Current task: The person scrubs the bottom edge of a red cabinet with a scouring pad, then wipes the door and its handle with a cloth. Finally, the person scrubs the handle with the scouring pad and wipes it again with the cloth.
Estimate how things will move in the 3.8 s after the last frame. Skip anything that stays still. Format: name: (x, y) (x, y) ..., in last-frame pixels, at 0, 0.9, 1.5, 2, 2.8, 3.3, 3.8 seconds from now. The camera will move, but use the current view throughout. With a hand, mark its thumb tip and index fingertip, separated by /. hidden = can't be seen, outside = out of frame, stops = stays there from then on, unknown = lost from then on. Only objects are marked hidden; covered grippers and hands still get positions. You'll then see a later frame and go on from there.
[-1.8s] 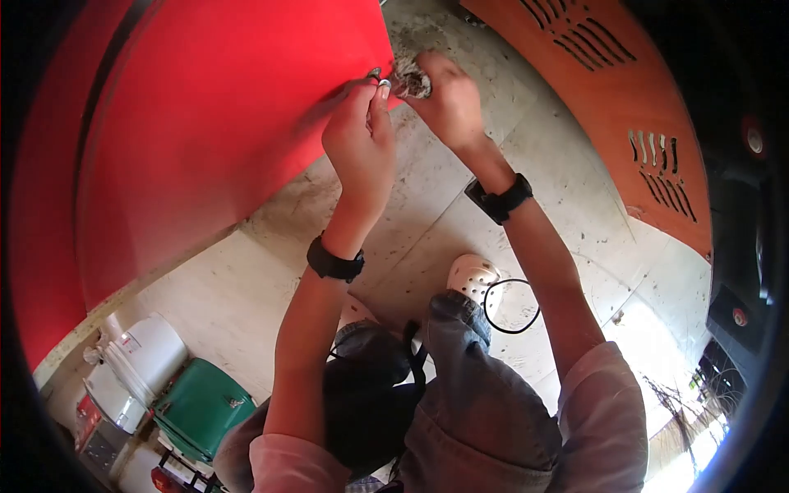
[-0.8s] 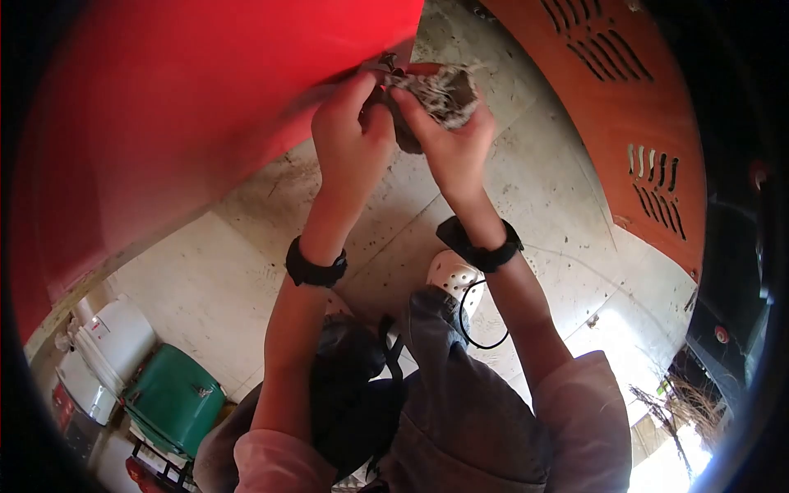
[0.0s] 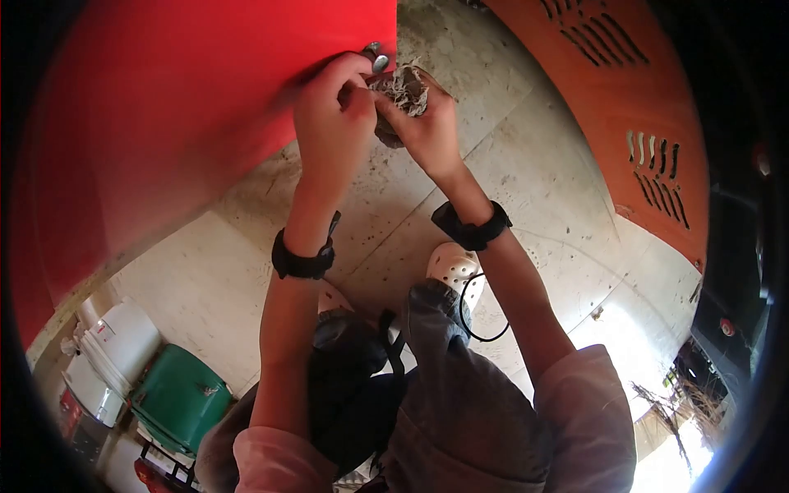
frayed gray cloth: (401, 96) (422, 119) (357, 98) (362, 80) (375, 79) (353, 105) (366, 71)
red cabinet door with metal knob: (197, 86) (183, 74) (197, 78) (196, 83) (190, 93) stops
left hand: (358, 87)/(369, 73) (367, 97)/(371, 77) (364, 70)/(325, 68) (368, 49)/(335, 60) (362, 63)/(354, 56) (347, 94)/(338, 83) (365, 66)/(357, 58)
right hand: (375, 97)/(388, 82) (411, 132)/(432, 105) (374, 50)/(379, 54) (375, 53)/(374, 51) (379, 60)/(378, 57) stops

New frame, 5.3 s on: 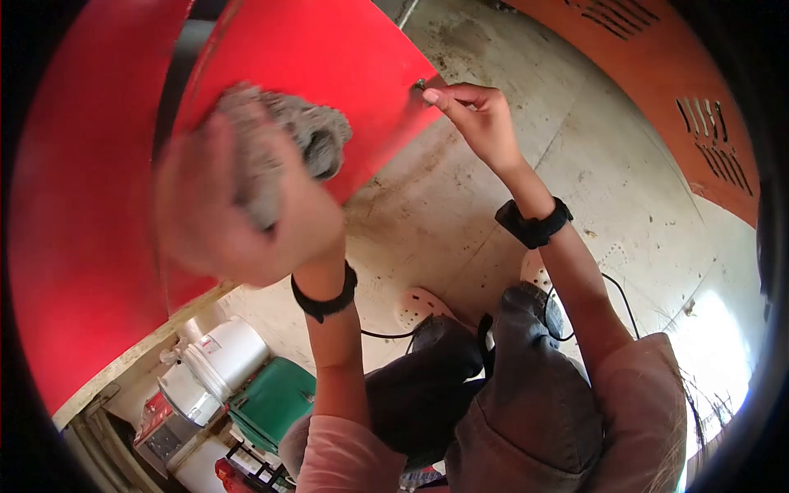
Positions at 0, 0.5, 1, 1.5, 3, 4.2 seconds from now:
frayed gray cloth: (281, 145) (393, 97) (382, 184) (225, 185) (290, 302) (377, 271)
red cabinet door with metal knob: (308, 80) (274, 128) (287, 138) (312, 110) (285, 177) (284, 244)
left hand: (239, 113)/(211, 115) (401, 96)/(399, 100) (411, 191)/(415, 180) (241, 169)/(219, 179) (294, 305)/(293, 297) (355, 296)/(356, 244)
right hand: (427, 98)/(428, 95) (417, 81)/(417, 82) (424, 91)/(424, 97) (432, 98)/(432, 104) (431, 91)/(431, 100) (414, 227)/(399, 226)

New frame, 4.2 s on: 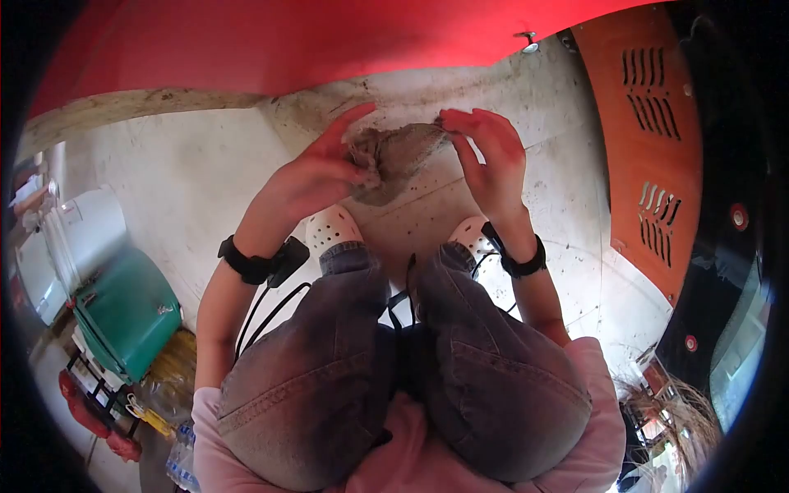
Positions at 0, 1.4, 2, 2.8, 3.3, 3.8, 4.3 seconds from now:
frayed gray cloth: (392, 158) (378, 163) (426, 160) (457, 174) (492, 157) (484, 149) (450, 171)
left hand: (354, 174)/(379, 119) (351, 149)/(366, 137) (376, 175)/(387, 155) (373, 123)/(385, 103) (396, 140)/(412, 90) (393, 148)/(407, 114) (418, 216)/(398, 185)
right hand: (458, 135)/(453, 125) (429, 159)/(418, 138) (489, 147)/(498, 129) (492, 214)/(532, 183) (564, 154)/(567, 114) (534, 181)/(554, 126) (451, 191)/(480, 144)

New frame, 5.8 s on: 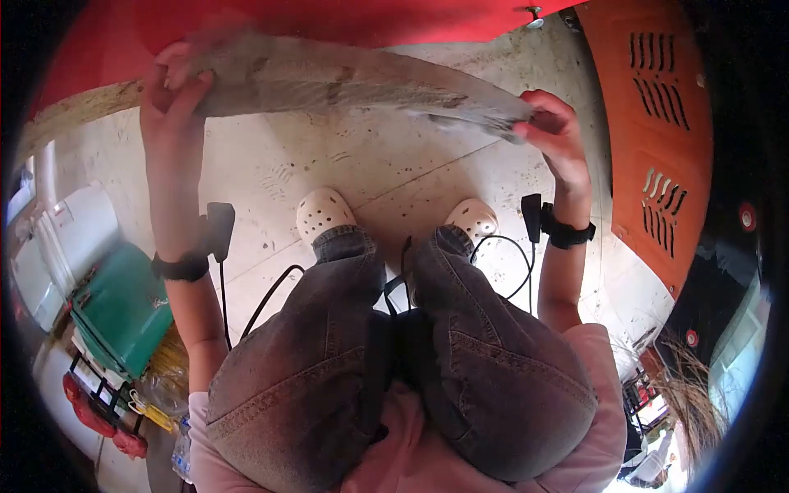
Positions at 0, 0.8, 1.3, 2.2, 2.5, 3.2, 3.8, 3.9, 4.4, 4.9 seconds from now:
frayed gray cloth: (357, 81) (296, 184) (337, 133) (385, 136) (386, 136) (427, 133) (442, 136) (442, 127) (427, 98) (445, 93)
left hand: (201, 74)/(192, 45) (271, 94)/(257, 70) (278, 92)/(285, 37) (348, 146)/(382, 38) (351, 144)/(390, 43) (380, 159)/(405, 114) (380, 148)/(383, 105) (366, 138)/(370, 101) (304, 105)/(333, 75) (320, 110)/(349, 84)
right hand: (515, 132)/(516, 99) (368, 290)/(315, 284) (369, 247)/(333, 223) (400, 132)/(393, 96) (401, 140)/(396, 105) (464, 161)/(467, 129) (496, 153)/(511, 125) (511, 143)/(527, 118) (523, 127)/(538, 107) (539, 106)/(552, 89)

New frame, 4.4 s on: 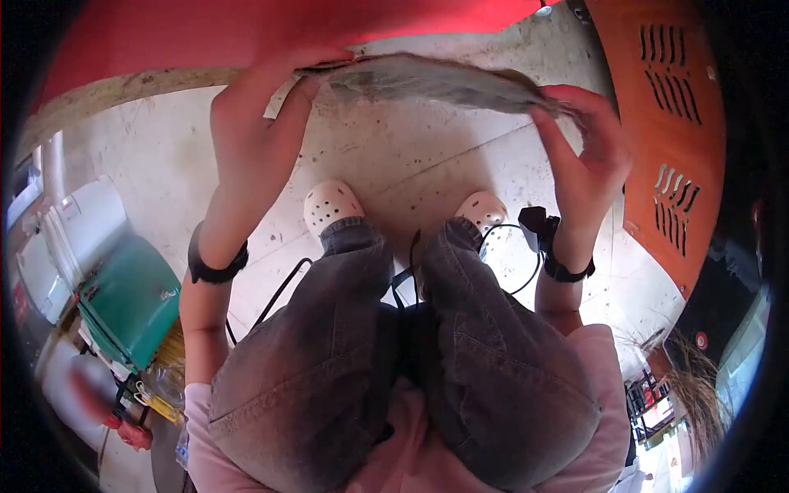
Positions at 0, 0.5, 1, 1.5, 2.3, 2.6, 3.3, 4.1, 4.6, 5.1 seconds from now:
frayed gray cloth: (432, 81) (450, 75) (430, 92) (427, 85) (431, 110) (430, 123) (423, 96) (416, 95) (413, 105) (401, 129)
left hand: (305, 90)/(334, 59) (321, 95)/(349, 67) (328, 60)/(349, 37) (355, 60)/(361, 44) (365, 130)/(395, 94) (366, 136)/(394, 108) (362, 120)/(381, 69) (354, 71)/(365, 59) (377, 88)/(396, 83) (388, 128)/(395, 89)
right hand: (533, 113)/(548, 93) (549, 91)/(561, 74) (518, 97)/(496, 66) (509, 86)/(510, 67) (489, 115)/(495, 62) (484, 105)/(496, 59) (486, 127)/(476, 86) (492, 78)/(484, 65) (444, 118)/(449, 83) (412, 112)/(387, 100)

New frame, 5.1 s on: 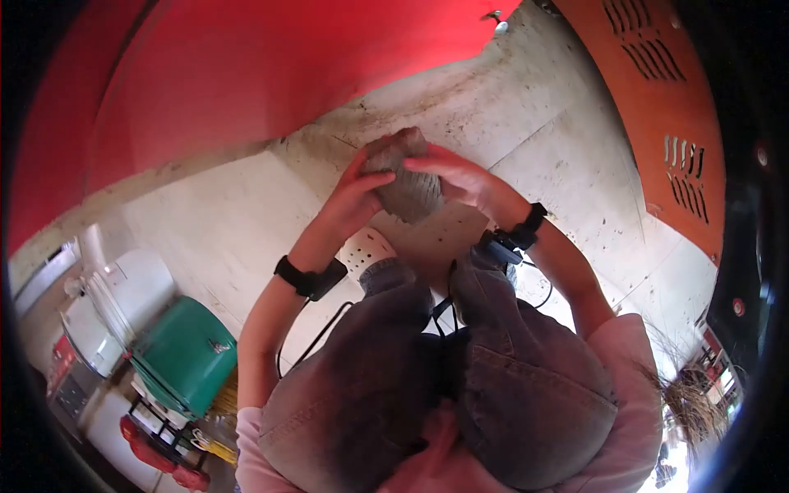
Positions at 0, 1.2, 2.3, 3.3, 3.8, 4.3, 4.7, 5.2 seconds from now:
frayed gray cloth: (404, 175) (398, 68) (410, 66) (369, 76) (373, 79) (473, 71) (469, 69) (471, 61)
red cabinet door with metal knob: (271, 64) outside (381, 2) (355, 4) outside outside outside outside
left hand: (392, 177)/(392, 139) outside outside outside outside outside outside outside
right hand: (409, 160)/(388, 150) (405, 60)/(406, 54) (419, 47)/(430, 44) (379, 96)/(372, 72) (381, 99)/(385, 70) (485, 59)/(489, 61) (488, 52)/(487, 59) (484, 41)/(481, 55)

